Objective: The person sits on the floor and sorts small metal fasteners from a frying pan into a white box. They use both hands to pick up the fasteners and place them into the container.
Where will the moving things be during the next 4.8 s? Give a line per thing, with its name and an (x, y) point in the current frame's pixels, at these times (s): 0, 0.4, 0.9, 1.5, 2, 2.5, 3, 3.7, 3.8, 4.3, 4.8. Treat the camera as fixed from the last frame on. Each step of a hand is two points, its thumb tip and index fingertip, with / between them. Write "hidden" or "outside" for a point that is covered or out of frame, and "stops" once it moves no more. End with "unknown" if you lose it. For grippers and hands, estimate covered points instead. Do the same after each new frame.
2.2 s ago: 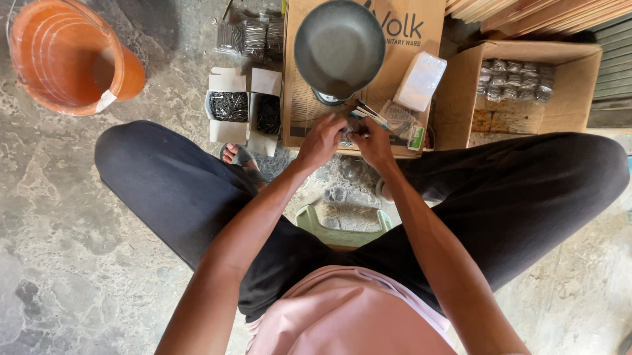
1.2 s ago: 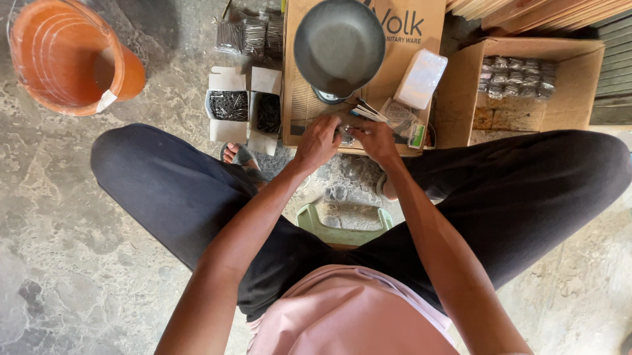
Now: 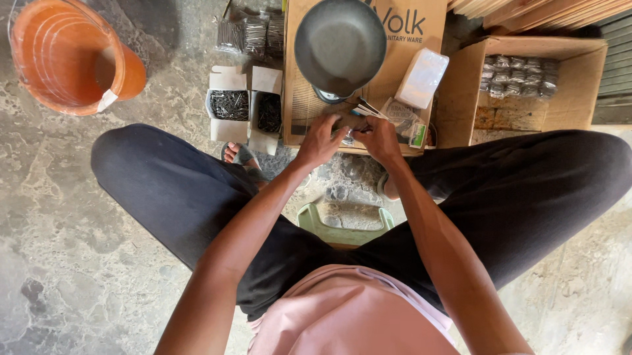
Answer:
blue and silver stapler: (369, 110) (369, 110) (369, 110) (369, 110) (369, 110) (369, 110) (369, 110) (369, 110) (369, 110) (353, 114) (355, 134)
left hand: (347, 129)/(341, 122) (346, 138)/(342, 137) (345, 139)/(342, 136) (342, 142)/(342, 142) (343, 142)/(343, 138) (339, 135)/(345, 133) (341, 136)/(348, 132) (341, 138)/(342, 136) stops
right hand: (350, 134)/(356, 129) (352, 131)/(351, 122) (347, 133)/(350, 128) (349, 135)/(351, 129) (349, 133)/(349, 125) (355, 133)/(353, 126) (349, 134)/(354, 126) (355, 132)/(352, 130) (350, 133)/(349, 133) (348, 123)/(358, 110) (358, 140)/(359, 126)

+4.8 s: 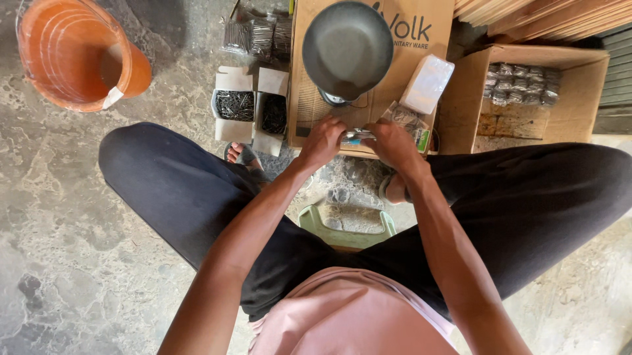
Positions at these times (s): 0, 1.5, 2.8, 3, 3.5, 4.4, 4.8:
small clear plastic bag of nails: (349, 137) (352, 135) (445, 33) (446, 6) (349, 78) (343, 79) hidden
blue and silver stapler: (360, 136) (361, 138) (367, 115) stops
left hand: (342, 136)/(343, 138) (346, 144)/(347, 134) (362, 102)/(370, 88) (361, 102)/(371, 89) (356, 137)/(364, 122) (332, 129)/(326, 97) (337, 136)/(337, 125)
right hand: (362, 142)/(364, 129) (361, 144)/(364, 136) (473, 40)/(452, 22) (470, 13)/(459, 1) (336, 77)/(351, 72) (344, 85)/(349, 72) (332, 61)/(331, 46)

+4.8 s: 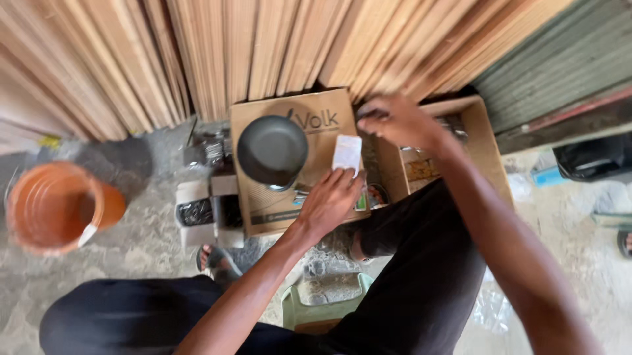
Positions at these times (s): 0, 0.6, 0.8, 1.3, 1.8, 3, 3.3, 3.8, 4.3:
left hand: (360, 188)/(360, 178) (299, 171)/(303, 160) (304, 161)/(304, 149) (305, 165)/(300, 143) (300, 151)/(301, 154) (303, 148)/(303, 148) (303, 149)/(301, 144) (299, 154)/(293, 141) (329, 147)/(334, 140)
right hand: (360, 127)/(358, 113) (336, 179)/(334, 173) (330, 189)/(330, 182) (332, 185)/(328, 179) (339, 178)/(336, 172) (344, 190)/(342, 185) (347, 191)/(344, 186) (347, 186)/(344, 182) (344, 171)/(344, 150)

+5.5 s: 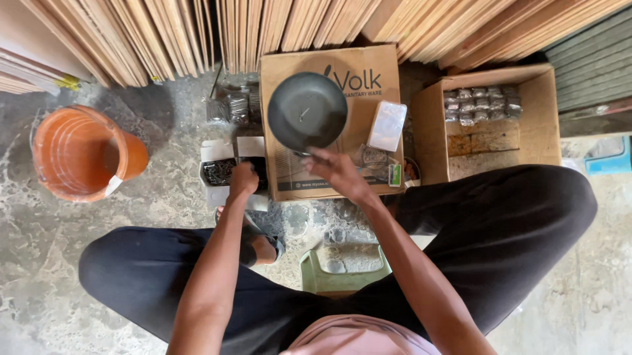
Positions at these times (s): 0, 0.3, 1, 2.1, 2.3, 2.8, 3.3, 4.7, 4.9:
small bunch of metal nails: hidden hidden hidden hidden hidden (297, 156) (319, 143) (313, 126) (313, 126)
left hand: (252, 171)/(255, 171) (260, 175)/(260, 173) (267, 171)/(267, 170) (261, 168)/(263, 169) (262, 168)/(262, 167) (296, 168)/(295, 164) (266, 154)/(265, 156) (264, 168)/(270, 170) (263, 170)/(267, 170)
right hand: (304, 169)/(307, 149) (310, 198)/(302, 184) (317, 194)/(311, 183) (318, 198)/(312, 189) (312, 195)/(307, 186) (289, 157)/(284, 165) (311, 144)/(309, 145) (309, 189)/(304, 181) (311, 190)/(306, 182)

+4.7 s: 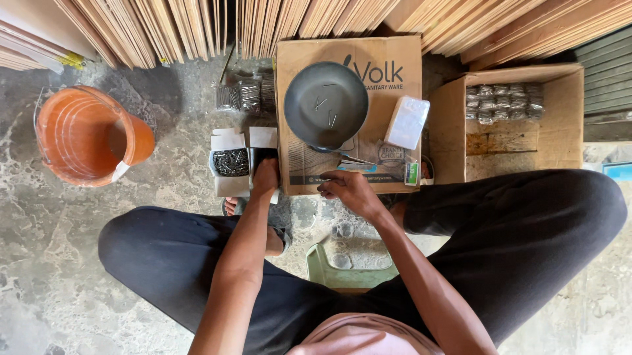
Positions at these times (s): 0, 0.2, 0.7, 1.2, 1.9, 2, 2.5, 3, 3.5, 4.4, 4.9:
small bunch of metal nails: hidden hidden hidden hidden (336, 150) (335, 152) (337, 129) hidden hidden hidden hidden
left hand: (277, 160)/(282, 161) (276, 162)/(279, 161) (276, 168)/(277, 162) (265, 159)/(262, 152) (332, 163)/(336, 161) (333, 165)/(339, 161) (271, 137)/(269, 140) (269, 171)/(267, 153) (271, 166)/(273, 164) (271, 165)/(272, 166) (267, 165)/(268, 162)
right hand: (326, 186)/(320, 176) (328, 187)/(322, 177) (324, 185)/(320, 176) (314, 185)/(310, 177) (339, 149)/(330, 147) (339, 150)/(330, 150) (336, 145)/(344, 123) (320, 186)/(316, 167) (329, 191)/(323, 176) (328, 193)/(320, 179) (322, 193)/(314, 179)

